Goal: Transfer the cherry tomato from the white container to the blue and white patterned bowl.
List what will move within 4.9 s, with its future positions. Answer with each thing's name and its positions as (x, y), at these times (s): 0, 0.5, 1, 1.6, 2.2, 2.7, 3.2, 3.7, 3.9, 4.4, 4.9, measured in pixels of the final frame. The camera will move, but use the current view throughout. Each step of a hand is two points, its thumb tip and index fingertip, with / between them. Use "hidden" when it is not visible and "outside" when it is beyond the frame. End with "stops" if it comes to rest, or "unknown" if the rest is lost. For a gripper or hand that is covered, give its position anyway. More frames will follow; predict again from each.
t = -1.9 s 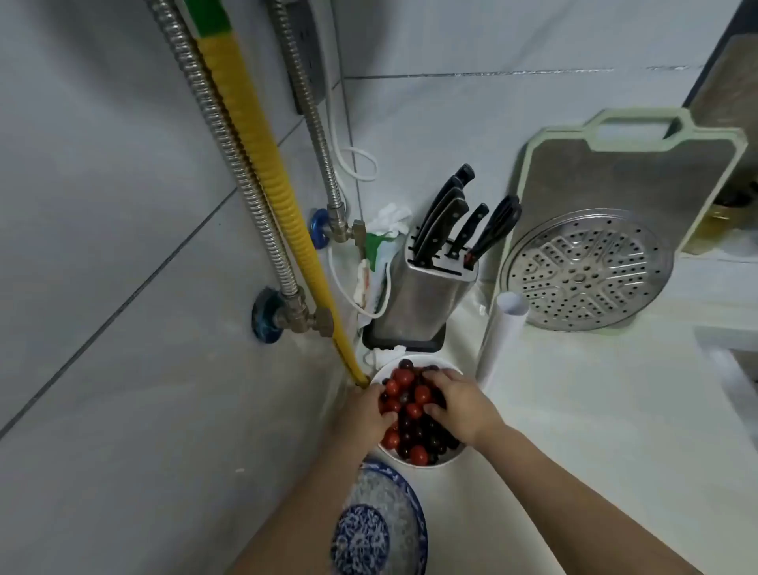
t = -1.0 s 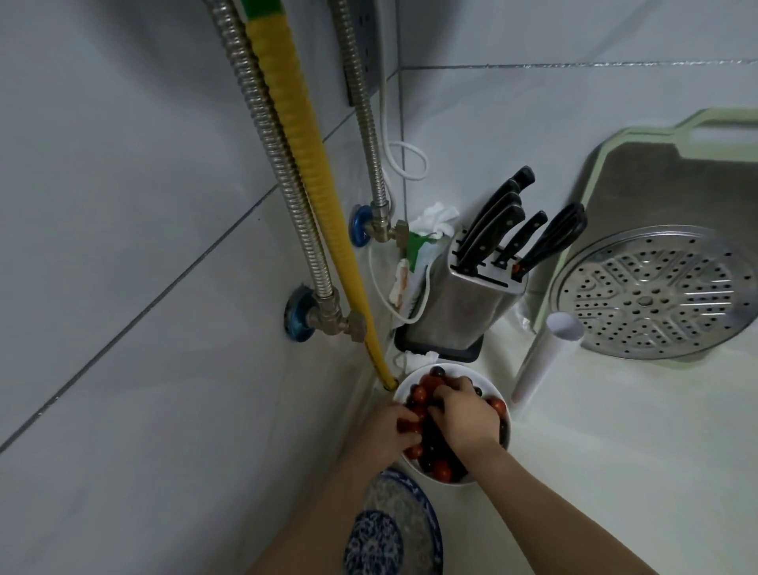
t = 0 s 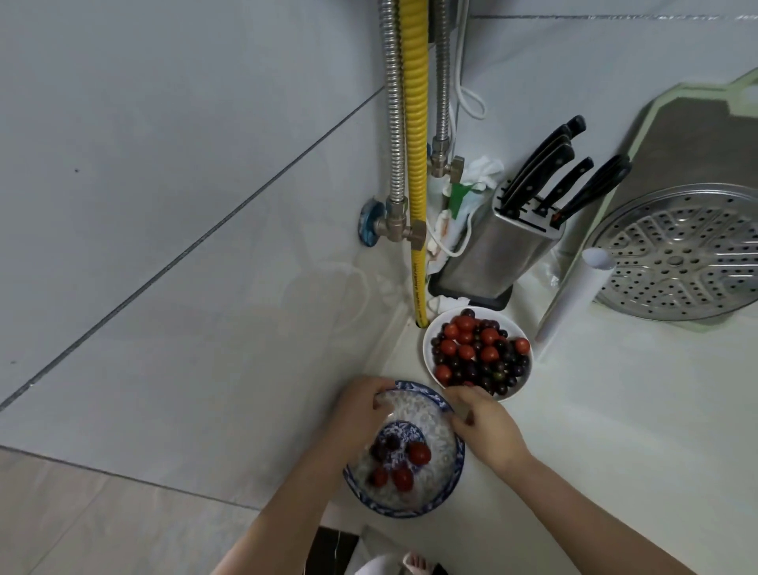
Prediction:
blue and white patterned bowl: (404, 449) (439, 460) (502, 482) stops
handful of red and dark cherry tomatoes: hidden hidden hidden (485, 360) (476, 350) (502, 380) (518, 459) hidden hidden hidden hidden
left hand: (390, 400)/(393, 380) (413, 397)/(422, 390) (466, 422)/(472, 410) (478, 368)/(467, 344) (469, 354)/(464, 340) (488, 384)/(487, 366) (504, 462)/(506, 443) (476, 391)/(467, 369) (489, 384)/(485, 371) (473, 373)/(472, 361) (486, 383)/(484, 368)
right hand: (444, 410)/(441, 387) (492, 429)/(483, 425) (557, 435)/(550, 425) (500, 367)/(499, 332) (483, 349)/(483, 339) (508, 389)/(507, 369) (524, 466)/(521, 445) (511, 388)/(505, 365) (492, 378)/(491, 348) (480, 379)/(476, 356) (503, 395)/(498, 363)

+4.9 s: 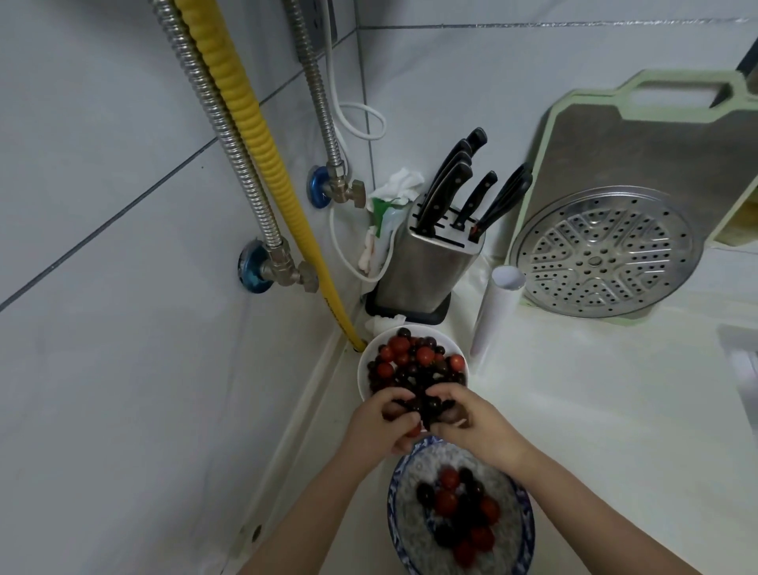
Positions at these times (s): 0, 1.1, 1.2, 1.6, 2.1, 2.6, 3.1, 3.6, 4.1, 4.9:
handful of red and dark cherry tomatoes: hidden (422, 365) (418, 360) (407, 346) (402, 354) (424, 397) (450, 485) hidden hidden hidden
left hand: (415, 415)/(413, 398) (407, 376)/(404, 358) (402, 367)/(401, 348) (406, 351)/(405, 334) (401, 358)/(403, 339) (423, 401)/(423, 387) (444, 485)/(435, 476) (407, 425)/(398, 408) (410, 421)/(399, 401) (406, 415)/(396, 402)
right hand: (432, 427)/(425, 392) (442, 383)/(432, 359) (438, 375)/(430, 349) (414, 353)/(415, 326) (409, 359)/(406, 342) (434, 411)/(427, 396) (460, 493)/(446, 476) (452, 433)/(439, 414) (418, 401)/(412, 364) (420, 401)/(408, 378)

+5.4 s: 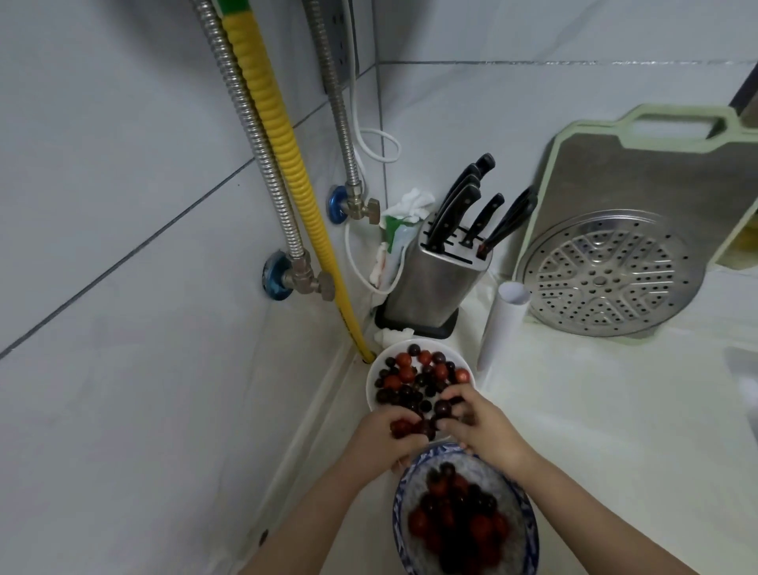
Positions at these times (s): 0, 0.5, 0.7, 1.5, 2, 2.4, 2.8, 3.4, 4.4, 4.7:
handful of red and dark cherry tomatoes: (426, 421) (456, 497) (451, 490) hidden hidden hidden hidden hidden hidden hidden
handful of red and dark cherry tomatoes: hidden hidden hidden (427, 388) (425, 393) (429, 384) (437, 433) (450, 478) hidden hidden
left hand: (426, 436)/(421, 421) (456, 514)/(450, 487) (443, 494)/(440, 467) (415, 402)/(400, 372) (424, 405)/(422, 385) (428, 397)/(429, 371) (442, 451)/(441, 420) (436, 492)/(435, 449) (421, 409)/(418, 395) (418, 405)/(418, 395)
right hand: (437, 423)/(439, 401) (470, 508)/(460, 478) (470, 488)/(460, 470) (440, 401)/(444, 379) (428, 403)/(424, 383) (437, 391)/(427, 376) (446, 441)/(438, 418) (467, 485)/(455, 459) (433, 425)/(430, 387) (432, 409)/(424, 395)

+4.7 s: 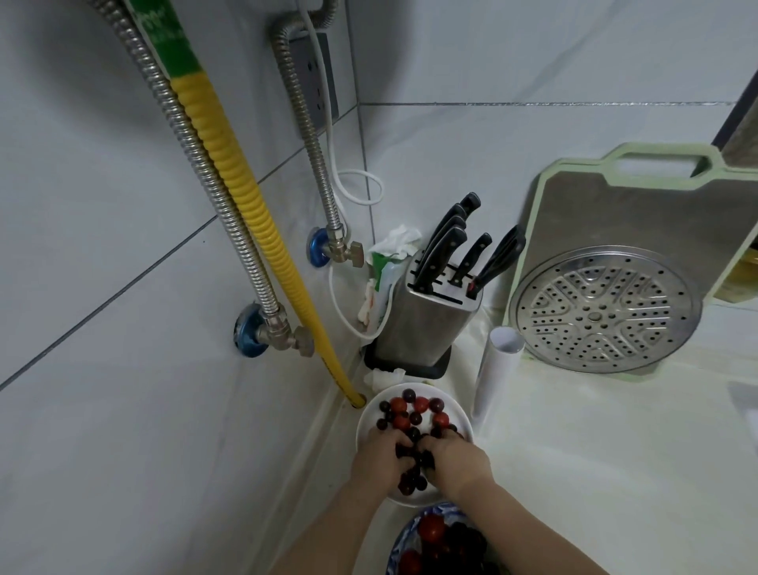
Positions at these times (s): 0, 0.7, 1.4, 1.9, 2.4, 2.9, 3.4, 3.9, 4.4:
handful of dark cherry tomatoes: (416, 455) (412, 452) outside hidden hidden hidden hidden hidden hidden
handful of red and dark cherry tomatoes: hidden hidden hidden hidden (421, 453) (418, 457) (421, 451) (450, 537) (451, 559)
left hand: (410, 456)/(410, 443) (409, 452)/(407, 436) outside/(450, 570) (407, 474)/(400, 445) (425, 483)/(408, 429) (425, 474)/(407, 443) (420, 462)/(415, 445) (442, 547)/(443, 525) (429, 570)/(433, 545)
right hand: (426, 461)/(417, 444) (427, 460)/(422, 449) outside/(450, 558) (448, 481)/(439, 444) (441, 457)/(433, 417) (428, 474)/(412, 435) (428, 463)/(421, 455) (448, 554)/(434, 522) (466, 544)/(452, 515)

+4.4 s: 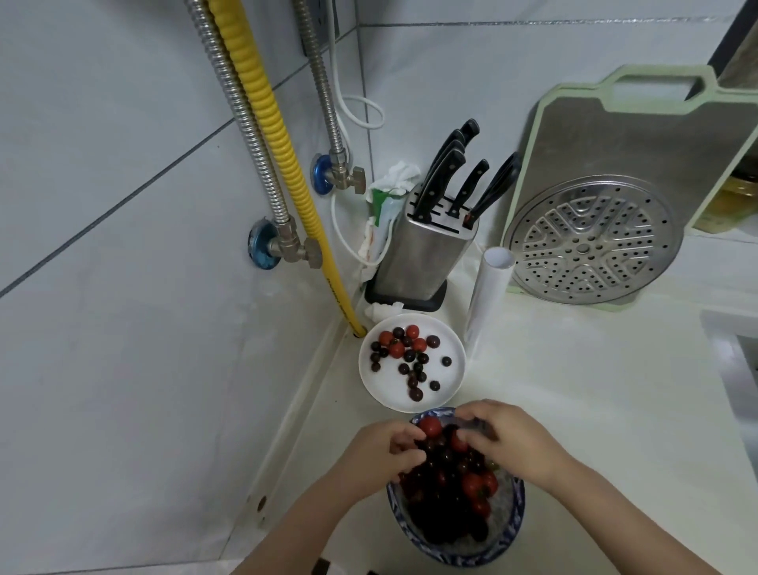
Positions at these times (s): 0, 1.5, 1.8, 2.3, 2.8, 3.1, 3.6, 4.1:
handful of dark cherry tomatoes: (420, 378) (415, 372) (417, 365) (439, 428) (438, 462) hidden hidden hidden
handful of red and dark cherry tomatoes: hidden hidden hidden (391, 347) (391, 347) (391, 347) (403, 341) (406, 351)
left hand: (425, 452)/(429, 434) (416, 384)/(417, 382) (420, 376)/(411, 355) (440, 449)/(435, 416) (424, 452)/(424, 432) (399, 387)/(395, 373) (394, 358)/(388, 337) (409, 352)/(398, 347)
right hand: (457, 431)/(445, 412) (419, 385)/(412, 359) (424, 379)/(414, 355) (444, 444)/(433, 413) (452, 455)/(440, 429) (436, 386)/(429, 367) (424, 356)/(419, 329) (406, 365)/(411, 333)

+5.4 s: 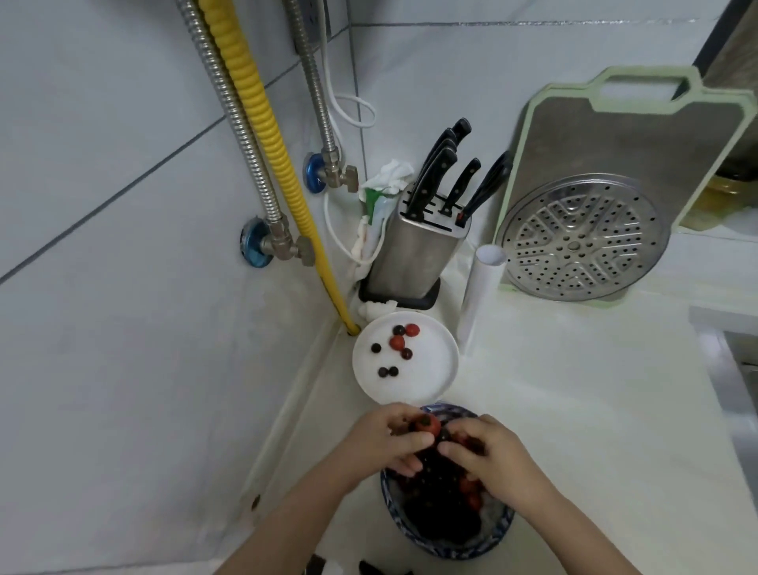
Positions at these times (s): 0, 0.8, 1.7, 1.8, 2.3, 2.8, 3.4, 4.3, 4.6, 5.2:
handful of red and dark cherry tomatoes: (399, 340) (399, 340) (397, 348) (398, 351) (414, 357) (456, 470) hidden hidden hidden hidden
red cherry tomato: hidden hidden hidden hidden hidden hidden hidden (424, 467) (435, 502) (414, 522)
left hand: (434, 435)/(431, 420) (406, 386)/(398, 369) (395, 360)/(383, 349) (397, 360)/(386, 350) (411, 372)/(407, 353) (454, 487)/(453, 449) (427, 452)/(438, 411) (426, 477)/(440, 451) (438, 511)/(448, 489) (397, 453)/(401, 432)
right hand: (438, 448)/(436, 437) (434, 387)/(429, 372) (398, 359)/(390, 330) (399, 364)/(393, 339) (415, 375)/(410, 351) (454, 492)/(446, 451) (463, 505)/(454, 460) (473, 453)/(468, 422) (481, 479)/(473, 461) (492, 486)/(483, 467)

